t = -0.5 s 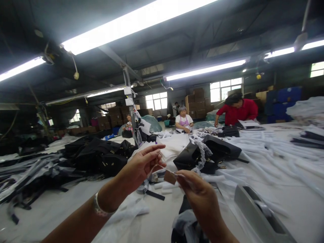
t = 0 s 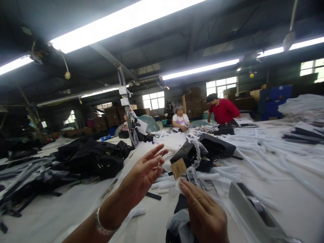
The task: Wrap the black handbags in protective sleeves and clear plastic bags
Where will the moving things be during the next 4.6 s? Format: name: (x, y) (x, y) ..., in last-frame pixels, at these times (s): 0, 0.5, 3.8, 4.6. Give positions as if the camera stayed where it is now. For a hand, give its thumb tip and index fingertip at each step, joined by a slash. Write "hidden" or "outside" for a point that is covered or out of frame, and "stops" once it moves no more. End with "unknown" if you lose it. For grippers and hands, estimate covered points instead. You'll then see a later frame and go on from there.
brown and white hang tags on a string: (179, 171) (186, 201) (185, 230) hidden
black handbag with wrapped strap: (180, 223) (180, 223) (180, 223) outside
left hand: (162, 159)/(162, 147) (179, 188)/(181, 178) (174, 215)/(179, 210) (180, 217)/(190, 203)
right hand: (194, 200)/(183, 187) (199, 194)/(194, 184) unknown

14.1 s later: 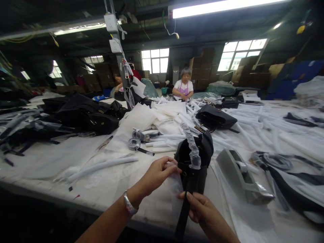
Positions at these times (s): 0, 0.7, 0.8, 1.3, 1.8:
small translucent protective sleeve: (175, 178) (163, 202) (165, 207) (160, 227) (163, 223)
left hand: (179, 166)/(177, 164) (172, 195)/(167, 196) (171, 206)/(167, 204) (169, 229)/(166, 223) (174, 211)/(173, 211)
right hand: (187, 193)/(179, 199) (188, 191)/(181, 191) (190, 190)/(183, 189) (190, 187)/(186, 183) (183, 189)/(181, 184)

